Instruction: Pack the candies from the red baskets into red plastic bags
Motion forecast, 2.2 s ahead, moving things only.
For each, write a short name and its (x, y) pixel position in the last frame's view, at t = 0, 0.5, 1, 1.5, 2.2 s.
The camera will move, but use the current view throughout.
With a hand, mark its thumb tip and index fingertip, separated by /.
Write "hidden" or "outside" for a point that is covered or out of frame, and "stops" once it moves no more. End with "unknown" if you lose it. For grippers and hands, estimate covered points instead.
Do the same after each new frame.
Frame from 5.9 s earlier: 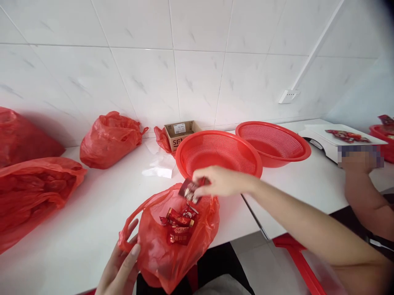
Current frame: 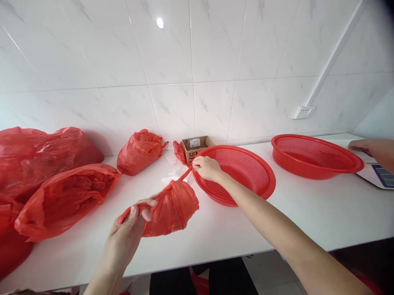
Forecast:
red plastic bag: (171, 209) (186, 216) (188, 219) (182, 208) (180, 235)
left hand: (135, 203)/(145, 217) (184, 190)/(182, 193) (185, 191)/(187, 196) (173, 197)/(175, 194) (173, 210)/(170, 202)
right hand: (196, 166)/(195, 172) (168, 182)/(171, 190) (181, 181)/(178, 181) (193, 191)/(193, 190) (180, 210)/(181, 203)

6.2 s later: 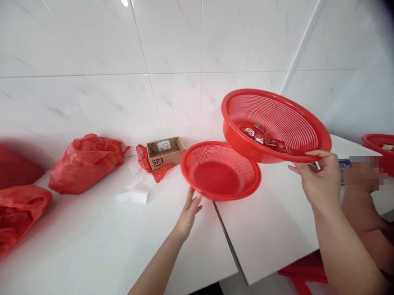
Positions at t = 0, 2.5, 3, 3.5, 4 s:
red plastic basket: (220, 170) (230, 168) stops
red plastic basket: (275, 127) (142, 219) stops
red candy packet with white heart: (249, 132) (178, 194) stops
left hand: (193, 197)/(189, 185) outside outside (37, 269)/(55, 267) outside

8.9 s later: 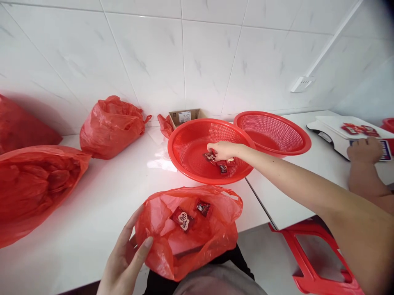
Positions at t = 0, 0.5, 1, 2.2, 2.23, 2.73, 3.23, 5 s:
red plastic bag: (190, 231) (188, 232) (189, 234) (187, 232) (187, 232) (188, 233) (184, 234) (168, 259)
dark brown candy packet: (211, 157) (208, 160) (178, 212) (176, 199) (176, 199) (176, 199) (176, 199) hidden
small dark candy packet: (223, 168) (223, 168) (223, 168) (228, 165) (228, 165) (214, 181) (189, 212) hidden
left hand: (152, 228)/(142, 207) (149, 236)/(138, 210) (154, 231)/(143, 208) (149, 234)/(139, 211) (150, 234)/(139, 211) (149, 229)/(138, 209) (142, 237)/(129, 214) (139, 258)/(150, 243)
right hand: (216, 162)/(210, 155) (216, 161)/(210, 157) (193, 217)/(188, 203) (229, 170)/(224, 165) (230, 170)/(224, 166) (181, 213)/(185, 199) (217, 158)/(215, 152) (240, 192)/(220, 198)

